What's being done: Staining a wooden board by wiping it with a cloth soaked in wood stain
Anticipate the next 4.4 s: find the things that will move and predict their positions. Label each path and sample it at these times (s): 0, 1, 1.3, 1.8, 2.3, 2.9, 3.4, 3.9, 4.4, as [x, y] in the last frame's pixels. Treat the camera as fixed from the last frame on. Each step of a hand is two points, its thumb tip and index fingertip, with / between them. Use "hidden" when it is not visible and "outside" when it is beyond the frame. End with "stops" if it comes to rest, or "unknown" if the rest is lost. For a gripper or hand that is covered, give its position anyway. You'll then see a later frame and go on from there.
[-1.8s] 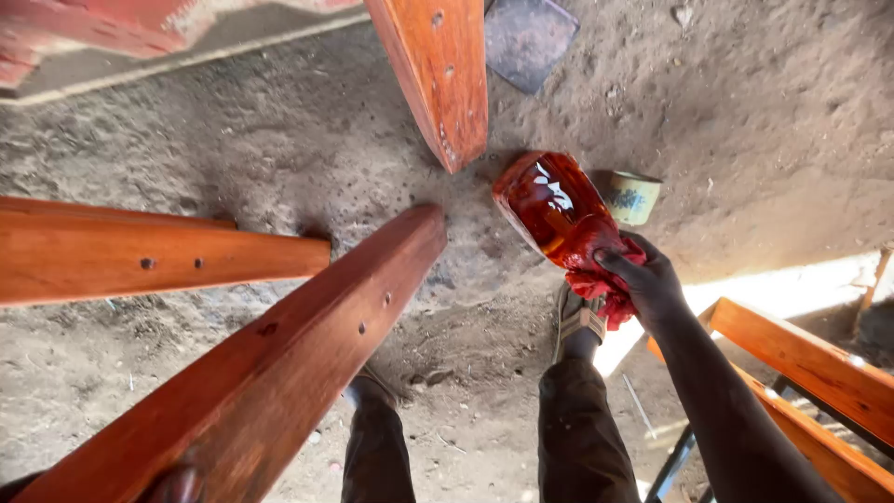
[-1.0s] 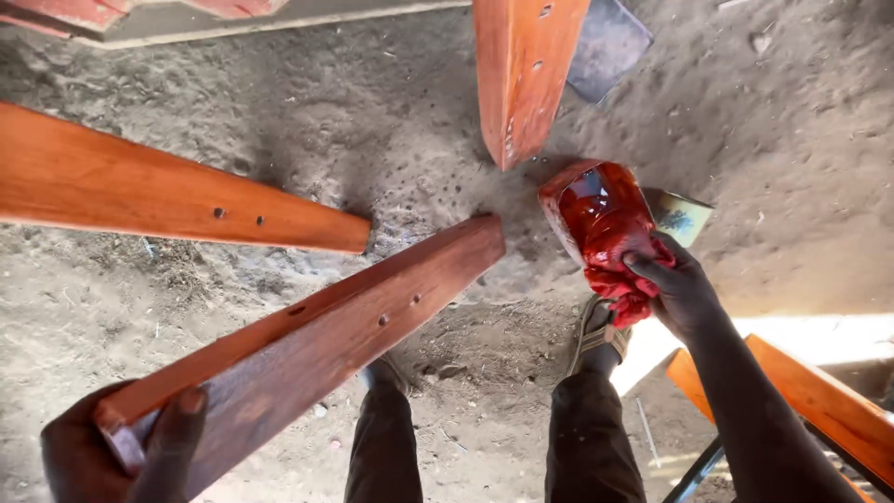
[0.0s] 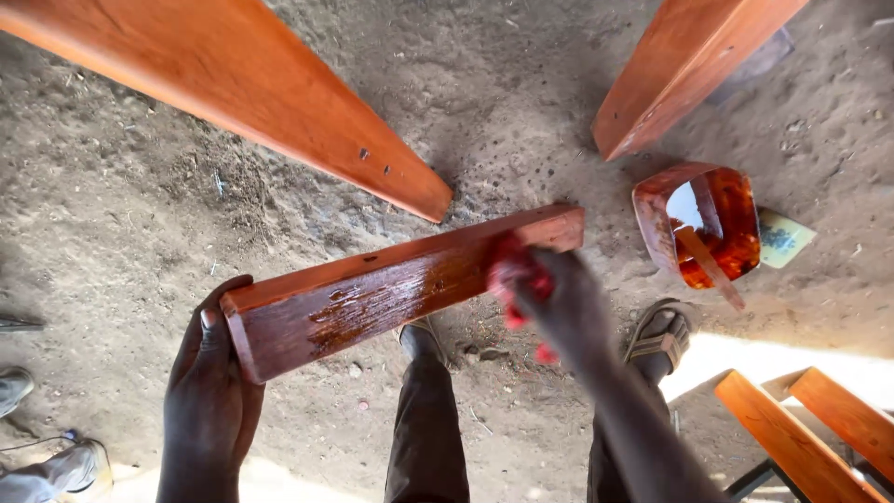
reddish wooden board with drilled holes: [394, 291] [385, 295] [385, 294] [384, 295] [390, 297] [387, 308] [391, 314] [414, 301] [390, 301]
red cloth: [517, 282] [533, 241] [595, 231] [355, 373] [586, 229] [166, 455] [446, 356] [247, 399] [577, 218]
left hand: [207, 307]/[244, 281] [196, 312]/[251, 296] [202, 316]/[250, 299] [175, 324]/[246, 307] [181, 337]/[256, 316] [194, 365]/[266, 326] [239, 371]/[269, 329] [198, 365]/[270, 326] [208, 347]/[259, 322]
right hand: [513, 278]/[518, 257] [521, 241]/[531, 209] [582, 226]/[607, 208] [352, 398]/[342, 342] [583, 227]/[593, 204] outside/[149, 448] [442, 368]/[451, 323] [259, 467]/[247, 393] [569, 213]/[589, 198]

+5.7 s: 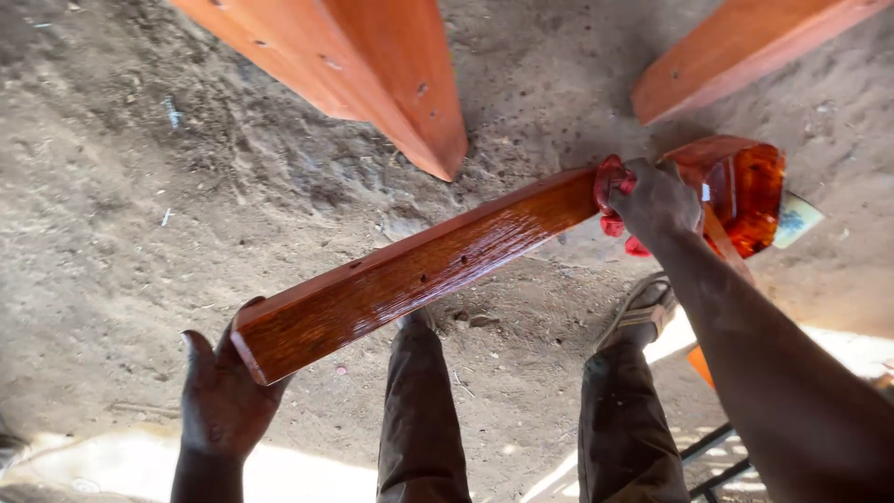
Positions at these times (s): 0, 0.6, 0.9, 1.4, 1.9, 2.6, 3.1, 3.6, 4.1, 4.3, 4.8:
reddish wooden board with drilled holes: [408, 272] [450, 242] [584, 226] outside [508, 294] [442, 298] [480, 291] [506, 290] [495, 299] [508, 289] [432, 303]
red cloth: [613, 196] [652, 279] [677, 302] [680, 325] [737, 267] [716, 180] [722, 252] [532, 414] [575, 276] [505, 410] [555, 250]
left hand: [189, 332]/[257, 305] [231, 242]/[273, 199] [398, 155]/[446, 129] outside/[864, 145] [346, 287]/[382, 278] [215, 315]/[304, 341] [319, 272]/[331, 295] [337, 289]/[362, 214] [328, 335]/[361, 230] [320, 338]/[353, 232] [269, 306]/[306, 266]
right hand: [613, 193]/[625, 171] [656, 274]/[665, 247] [685, 302]/[690, 273] [684, 322]/[690, 293] [730, 277]/[762, 237] [710, 196]/[723, 160] [742, 257]/[733, 225] [518, 472]/[512, 381] [574, 280]/[573, 238] [520, 459]/[477, 420] [547, 257]/[552, 211]

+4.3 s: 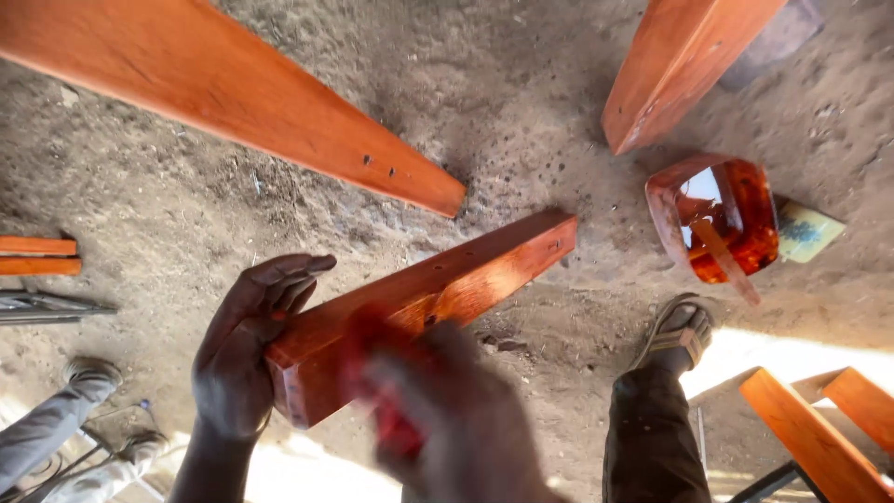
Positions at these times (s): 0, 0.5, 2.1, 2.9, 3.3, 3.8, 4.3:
reddish wooden board with drilled holes: [425, 299] [393, 314] [402, 302] [392, 323] [390, 315] [448, 299] [430, 282]
red cloth: [383, 377] [530, 272] [361, 360] [525, 282] [569, 308] [643, 350] [648, 336]
left hand: [278, 329]/[305, 262] [264, 313]/[299, 288] [259, 318]/[277, 272] [264, 351]/[282, 286] [263, 341]/[282, 285] [308, 296]/[357, 291] [233, 248]/[319, 275]
right hand: [401, 416]/[348, 377] [522, 278]/[526, 238] [386, 406]/[345, 339] [507, 272]/[501, 269] unknown

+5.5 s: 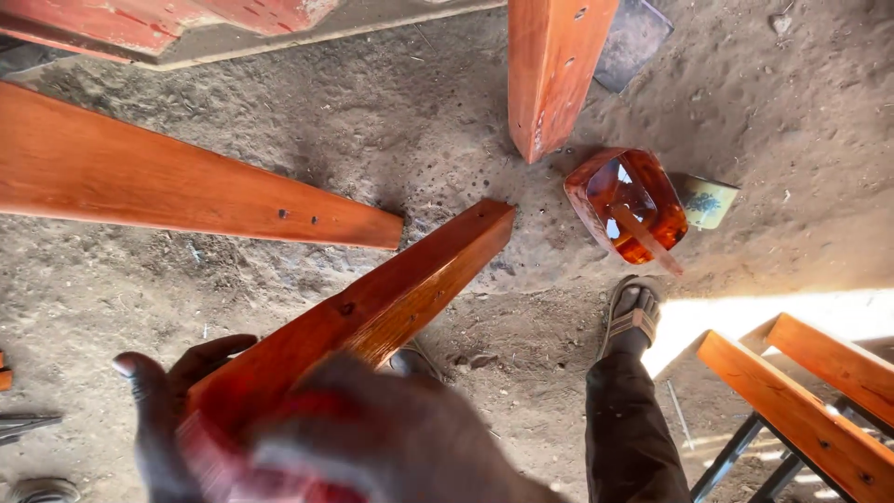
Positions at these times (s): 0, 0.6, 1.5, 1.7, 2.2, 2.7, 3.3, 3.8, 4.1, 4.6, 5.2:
reddish wooden board with drilled holes: [366, 313] [337, 329] [474, 289] [534, 290] [633, 317] [429, 350] [329, 344] [330, 333] [322, 336] [327, 344] [326, 346]
red cloth: [251, 440] [531, 200] [601, 293] [620, 302] [646, 313] [587, 294] [518, 265] [231, 429] [477, 273] [395, 402] [479, 279]
left hand: [119, 359]/[247, 341] [142, 372]/[223, 348] [451, 240]/[424, 206] [485, 225]/[494, 235] [608, 375]/[658, 271] [255, 354]/[261, 289] [160, 367]/[196, 315] [137, 355]/[196, 300] [149, 342]/[192, 295] [163, 353]/[196, 306] [156, 348]/[186, 303]
right hand: [245, 426]/[219, 404] [528, 203]/[532, 180] [612, 296]/[611, 261] [629, 310]/[628, 269] [655, 309]/[654, 278] [587, 288]/[581, 261] [514, 259]/[515, 239] [268, 437]/[254, 421] [475, 274]/[475, 255] [417, 347]/[417, 343] [460, 274]/[460, 274]

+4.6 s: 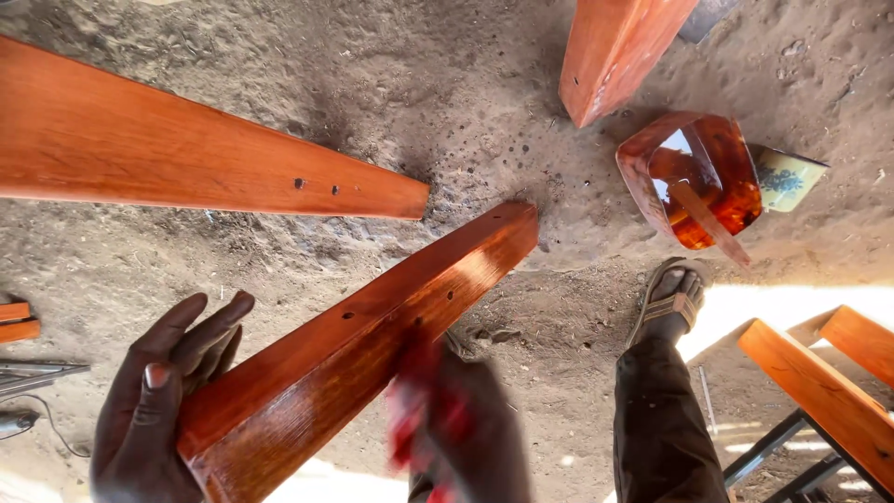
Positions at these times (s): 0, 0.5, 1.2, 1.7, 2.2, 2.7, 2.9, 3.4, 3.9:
reddish wooden board with drilled holes: [349, 349] [348, 349] [359, 336] [354, 345] [362, 326] [369, 307] [356, 327] [345, 335] [337, 347]
red cloth: [422, 408] [515, 267] [252, 486] [671, 288] [685, 155] [740, 213] [705, 245] [293, 491] [497, 292]
left hand: [157, 369]/[197, 301] [149, 361]/[186, 296] [95, 396]/[177, 295] [97, 352]/[163, 284] unknown
right hand: [447, 347]/[446, 341] [495, 259]/[495, 261] [278, 500]/[217, 462] [671, 293]/[679, 253] [675, 167]/[680, 136] [735, 207]/[752, 174] [727, 240]/[732, 215] outside/[276, 457] [489, 282]/[495, 249]

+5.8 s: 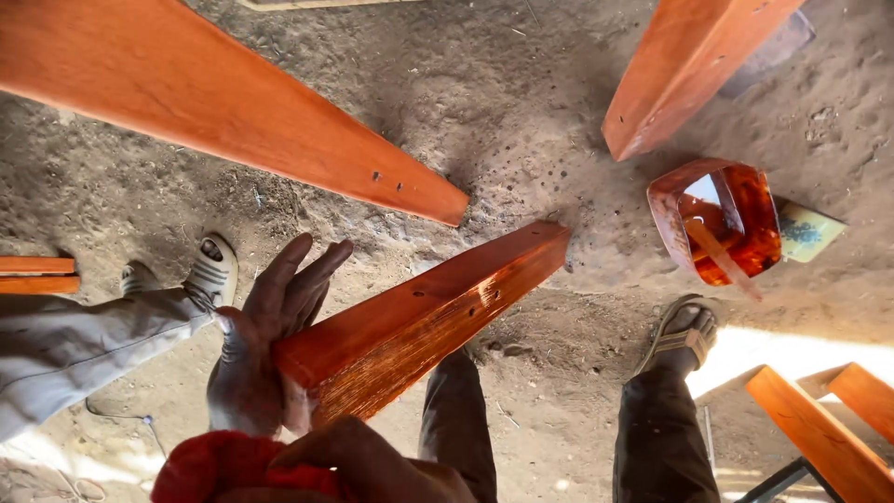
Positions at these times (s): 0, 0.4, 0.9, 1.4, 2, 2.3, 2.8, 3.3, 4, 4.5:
reddish wooden board with drilled holes: [416, 316] [411, 317] [425, 297] [447, 279] [573, 203] [634, 211] [641, 305] [496, 324] [375, 323] [374, 317]
red cloth: hidden [540, 281] [580, 275] [378, 407] [649, 408] [695, 412] [694, 391] [606, 293] [567, 277] [554, 274]
left hand: [219, 311]/[308, 241] [257, 301]/[295, 243] [271, 278]/[313, 256] [284, 235]/[335, 219] [569, 32]/[566, 44] [724, 77]/[690, 61] [641, 207]/[609, 87] [372, 304]/[320, 183] [266, 316]/[257, 238] [271, 297]/[276, 244]

